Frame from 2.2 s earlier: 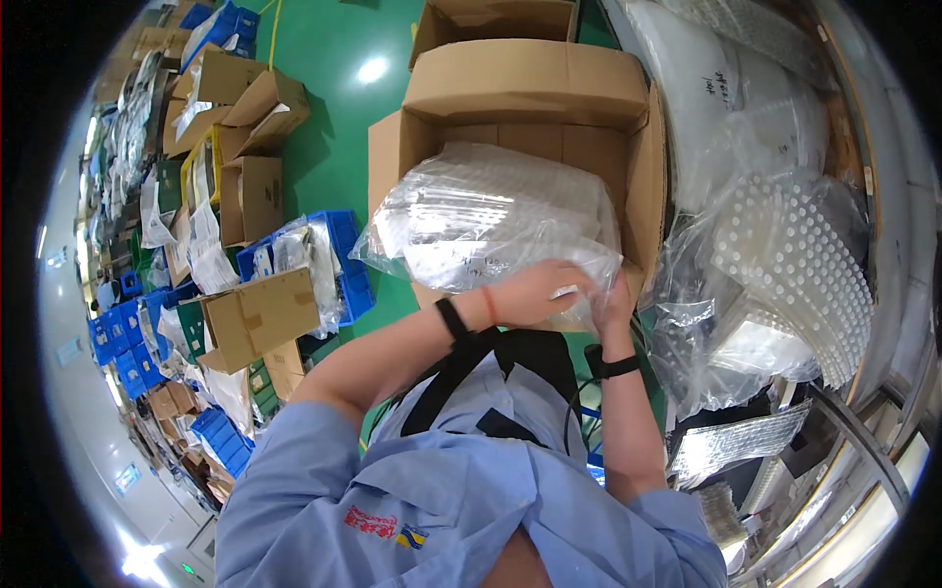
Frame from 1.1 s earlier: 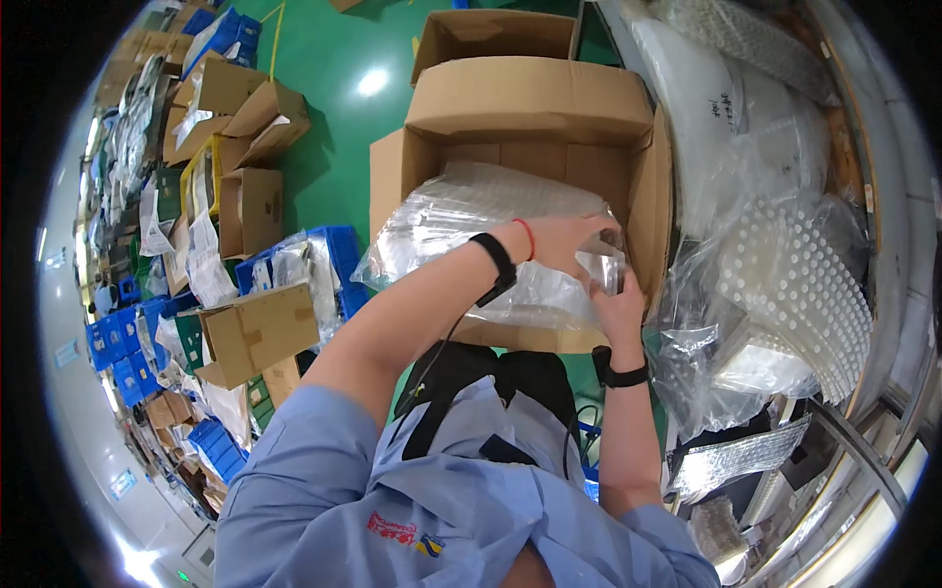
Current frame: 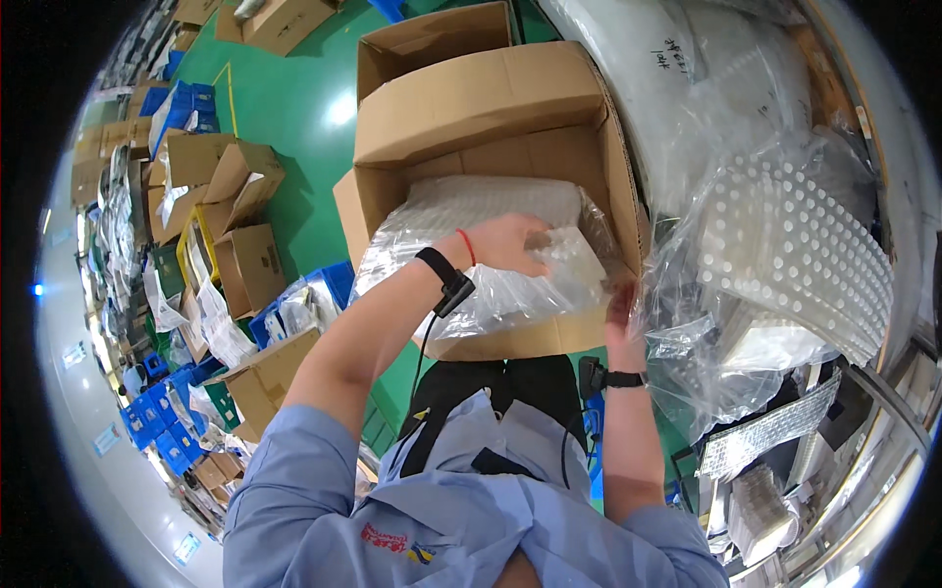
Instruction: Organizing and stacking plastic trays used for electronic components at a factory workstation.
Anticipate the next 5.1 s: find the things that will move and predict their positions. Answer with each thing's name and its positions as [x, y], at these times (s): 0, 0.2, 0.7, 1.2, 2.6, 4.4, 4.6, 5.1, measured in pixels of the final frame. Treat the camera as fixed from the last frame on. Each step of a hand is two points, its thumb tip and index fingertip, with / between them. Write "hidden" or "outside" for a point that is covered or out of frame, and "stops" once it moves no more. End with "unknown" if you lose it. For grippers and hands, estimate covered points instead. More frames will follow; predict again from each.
stack of translucent plastic sheets: [493, 257] [490, 260] [487, 261] [539, 232] [684, 280] [712, 523] [711, 511] [714, 501]
clear plastic bag: [478, 268] [477, 271] [461, 270] stops
left hand: [541, 275]/[552, 239] [542, 269]/[551, 232] [539, 266]/[552, 212] [526, 244]/[531, 211] [521, 243]/[517, 144] [711, 495]/[711, 488] [712, 485]/[710, 478] [716, 477]/[709, 471]
right hand: [636, 297]/[630, 285] [613, 315]/[624, 299] [567, 271]/[592, 249] [574, 252]/[600, 224] [703, 386]/[740, 330] [709, 541]/[712, 531] [710, 527]/[711, 517] [711, 520]/[710, 513]

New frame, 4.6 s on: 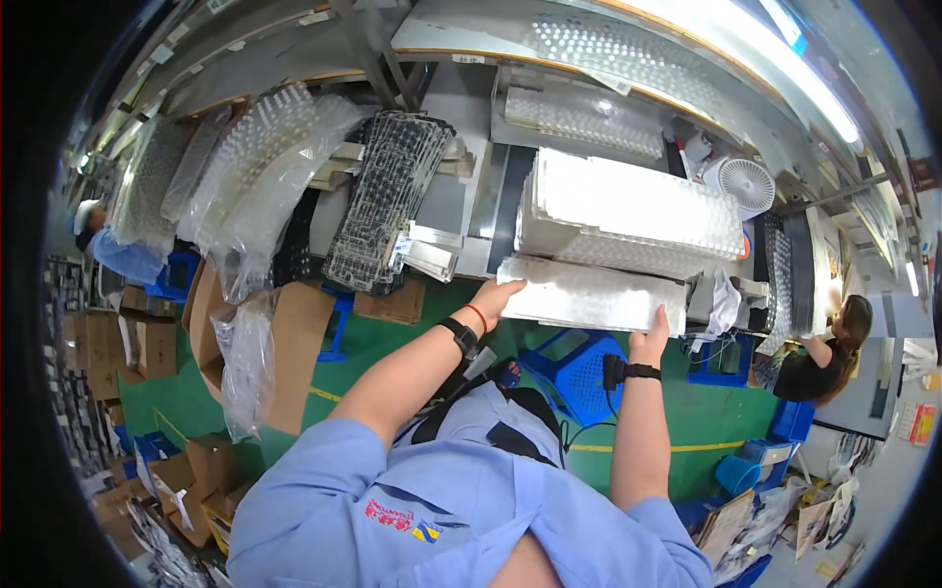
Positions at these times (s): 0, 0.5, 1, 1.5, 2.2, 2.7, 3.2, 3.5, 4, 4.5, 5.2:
stack of translucent plastic sheets: [592, 295] [596, 289] [595, 284] [595, 264] [595, 259] [600, 259] [604, 271] [603, 273] [614, 282] stops
tall pile of white plastic sheets: [630, 210] [630, 210] [632, 209] [629, 187] [631, 173] stops
left hand: [523, 283]/[528, 283] [528, 275]/[531, 281] [526, 267]/[527, 275] [526, 246]/[517, 260] [526, 241]/[524, 243] [527, 236]/[503, 243] [534, 274]/[515, 266] [515, 274]/[535, 309] [532, 283]/[542, 299] stops
right hand: [664, 305]/[652, 299] [662, 300]/[654, 299] [658, 294]/[651, 298] [660, 270]/[652, 277] [681, 269]/[673, 271] [675, 268]/[674, 271] [670, 282]/[677, 277] [648, 298]/[642, 310] [602, 298]/[595, 304] [615, 299]/[603, 299] [608, 300]/[598, 301]

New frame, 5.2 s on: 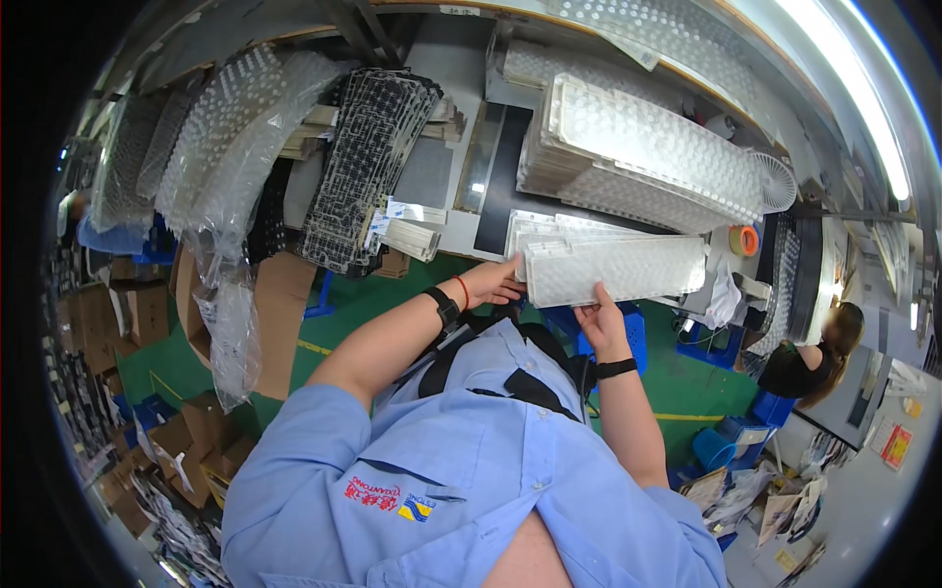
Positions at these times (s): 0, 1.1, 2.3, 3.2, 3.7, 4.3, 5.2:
stack of translucent plastic sheets: [611, 266] [613, 268] [594, 265] [565, 273] [562, 268] [551, 264] [566, 257]
left hand: [519, 256]/[526, 280] [520, 277]/[523, 287] [525, 270]/[507, 241] [488, 272]/[484, 248] [480, 261]/[478, 246] [466, 261]/[462, 248] [481, 248]/[481, 238]
right hand: [600, 283]/[591, 281] [605, 288]/[593, 286] [560, 278]/[537, 274] [661, 298]/[655, 290] [680, 304]/[663, 306] [854, 312]/[848, 309] [702, 394]/[692, 385]

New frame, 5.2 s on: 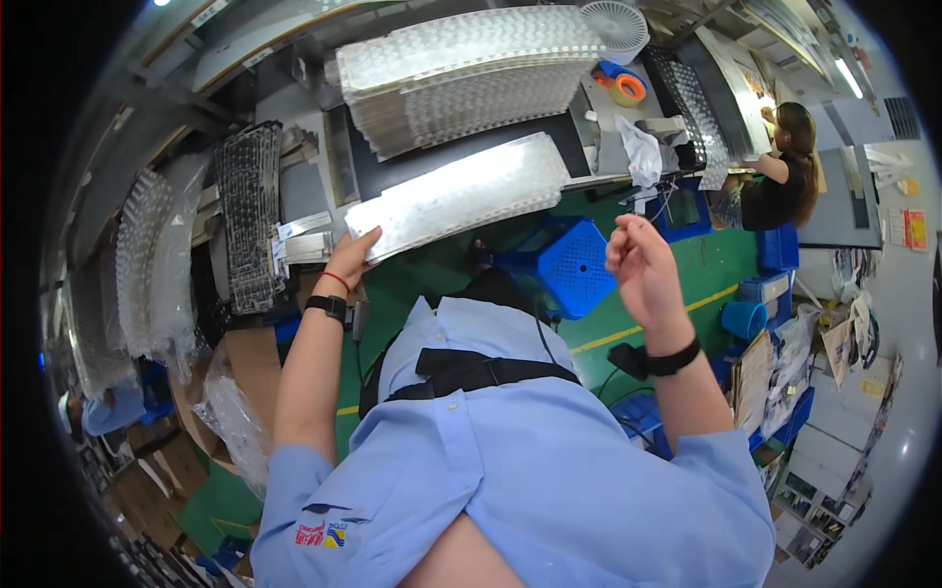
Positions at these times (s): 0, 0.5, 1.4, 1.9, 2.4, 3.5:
stack of translucent plastic sheets: [459, 196] [457, 195] [448, 197] [450, 196] [457, 191] [465, 162]
left hand: [377, 228]/[378, 222] [383, 224]/[379, 209] [371, 218]/[362, 209] [372, 216]/[366, 206] [378, 211]/[375, 200] [406, 211]/[383, 192]
right hand: [636, 225]/[620, 223] [554, 156]/[563, 150] [597, 286]/[573, 269] [621, 330]/[614, 307] [576, 167]/[570, 187] [553, 166]/[567, 143]

